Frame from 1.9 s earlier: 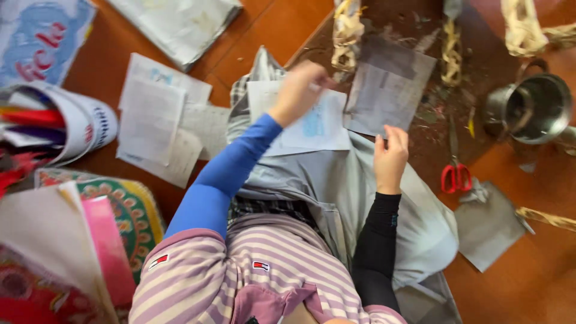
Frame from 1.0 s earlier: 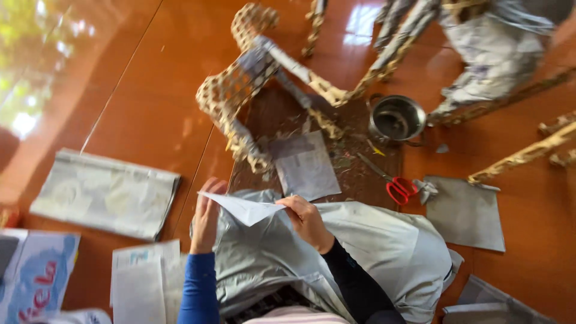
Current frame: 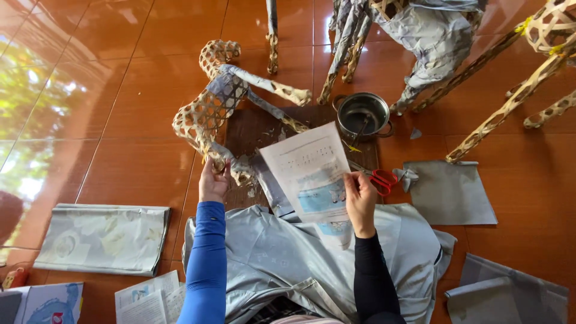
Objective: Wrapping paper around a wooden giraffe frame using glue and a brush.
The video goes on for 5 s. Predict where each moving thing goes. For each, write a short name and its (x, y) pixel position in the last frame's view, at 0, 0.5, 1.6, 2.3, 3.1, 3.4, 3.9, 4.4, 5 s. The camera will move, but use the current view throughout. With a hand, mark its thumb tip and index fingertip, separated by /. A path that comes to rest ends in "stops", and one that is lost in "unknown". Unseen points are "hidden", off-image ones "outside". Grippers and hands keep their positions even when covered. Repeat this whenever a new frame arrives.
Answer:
white printed sheet with blue picture: (311, 182) (314, 185) (294, 176) (238, 188) (240, 185) (236, 187) (231, 195) (226, 192) (225, 176)
small woven bamboo animal frame: (214, 106) (214, 116) (233, 177) (233, 177) (196, 154) (191, 161) (189, 159) (194, 166) (196, 167)
left hand: (207, 156)/(214, 153) (227, 174)/(235, 172) (267, 196)/(272, 188) (230, 186)/(228, 186) (224, 179)/(225, 180) (218, 177)/(220, 178) (217, 177)/(218, 175) (221, 180)/(213, 173) (226, 178)/(224, 171)
right hand: (345, 174)/(346, 179) (340, 177)/(341, 184) (316, 172)/(320, 168) (243, 167)/(229, 152) (211, 174)/(210, 152) (212, 173)/(212, 149) (208, 170)/(216, 151) (225, 169)/(227, 157) (228, 157)/(230, 153)

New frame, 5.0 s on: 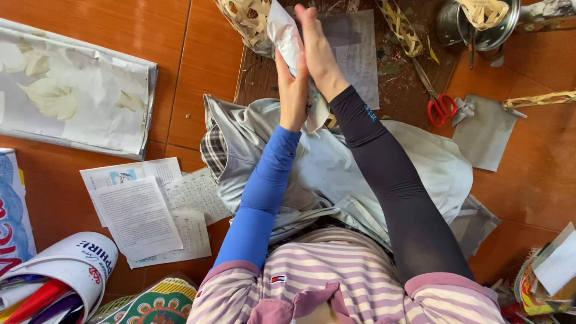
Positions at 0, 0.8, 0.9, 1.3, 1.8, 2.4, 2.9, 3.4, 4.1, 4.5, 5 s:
white printed sheet with blue picture: (290, 50) (301, 74) (304, 74) (308, 80) (309, 79) (307, 80) (300, 76) (292, 64) (294, 85) stops
small woven bamboo animal frame: (248, 18) (249, 28) (248, 27) (246, 24) (244, 25) (245, 32) (246, 28) (246, 32) (252, 43) stops
left hand: (299, 56)/(284, 37) (299, 49)/(297, 43) (298, 50)/(295, 43) (300, 53)/(294, 45) (300, 55)/(294, 46) (303, 56)/(295, 49) (304, 71)/(309, 66) (292, 71)/(304, 70) (291, 67)/(290, 64) stops
right hand: (312, 20)/(298, 4) (327, 108)/(323, 104) (335, 112)/(336, 110) (348, 81)/(327, 75) (328, 85)/(321, 75) (320, 94)/(317, 82) (313, 104)/(310, 86) (310, 104)/(307, 74) (320, 123)/(314, 119) (309, 124)/(303, 123) (310, 120)/(303, 126)

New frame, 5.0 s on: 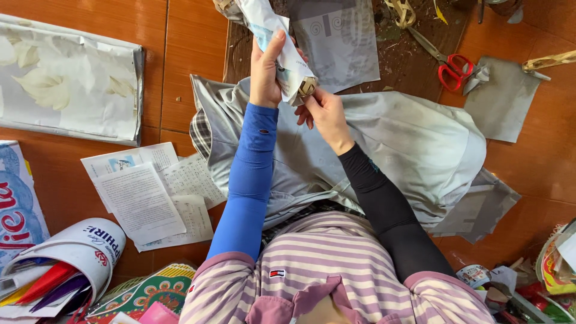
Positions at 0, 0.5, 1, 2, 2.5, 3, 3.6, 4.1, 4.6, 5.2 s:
white printed sheet with blue picture: (284, 56) (283, 56) (274, 50) (259, 35) (253, 17) hidden hidden hidden hidden hidden
small woven bamboo animal frame: (229, 9) (227, 12) (291, 85) outside outside outside outside outside outside outside
grey patterned paper sheet: (337, 43) (337, 43) (337, 43) (276, 35) hidden (164, 19) outside (165, 40) (157, 51) (129, 19)
left hand: (281, 33)/(279, 27) (279, 34)/(276, 28) (266, 27)/(264, 20) (262, 25)/(260, 17) (264, 25)/(262, 11) (260, 60)/(274, 45) (269, 71)/(283, 59) (254, 72)/(257, 55) (168, 74)/(133, 65) (239, 14)/(195, 7)
right hand: (305, 93)/(298, 101) (301, 105)/(297, 110) (324, 96)/(324, 91) (346, 63)/(349, 60) (330, 81)/(305, 85) outside outside outside outside outside/(216, 14)

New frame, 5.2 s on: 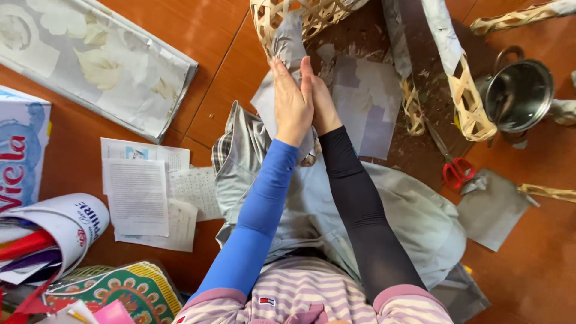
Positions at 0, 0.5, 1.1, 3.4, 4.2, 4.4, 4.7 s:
small woven bamboo animal frame: (301, 11) (294, 59) (308, 65) (308, 98) (285, 101) stops
grey patterned paper sheet: (284, 86) (300, 79) (311, 85) (304, 93) (285, 91) stops
left hand: (309, 79)/(275, 61) (317, 84)/(270, 55) (319, 86)/(275, 53) (303, 97)/(306, 92) (326, 134)/(329, 136) (317, 138)/(318, 134) (181, 138)/(181, 144)
right hand: (308, 63)/(286, 70) (313, 95)/(302, 88) (298, 153)/(319, 112) unknown

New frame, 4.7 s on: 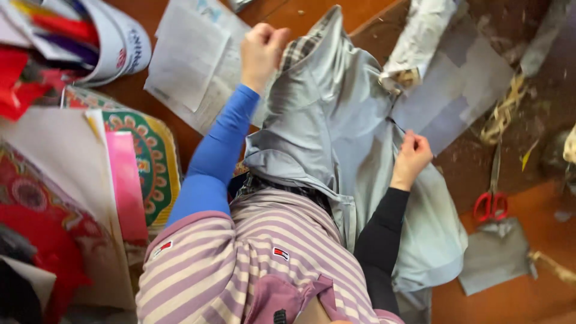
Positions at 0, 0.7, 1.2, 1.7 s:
white sheet of printed text: (187, 56) (191, 52) (180, 64) (183, 68)
left hand: (283, 33)/(277, 39) (216, 52)/(218, 53) (209, 59)/(211, 61) (213, 58)/(214, 60)
right hand: (410, 130)/(407, 136) (411, 137)/(412, 131) (404, 133)/(403, 127) (400, 136)/(399, 131)

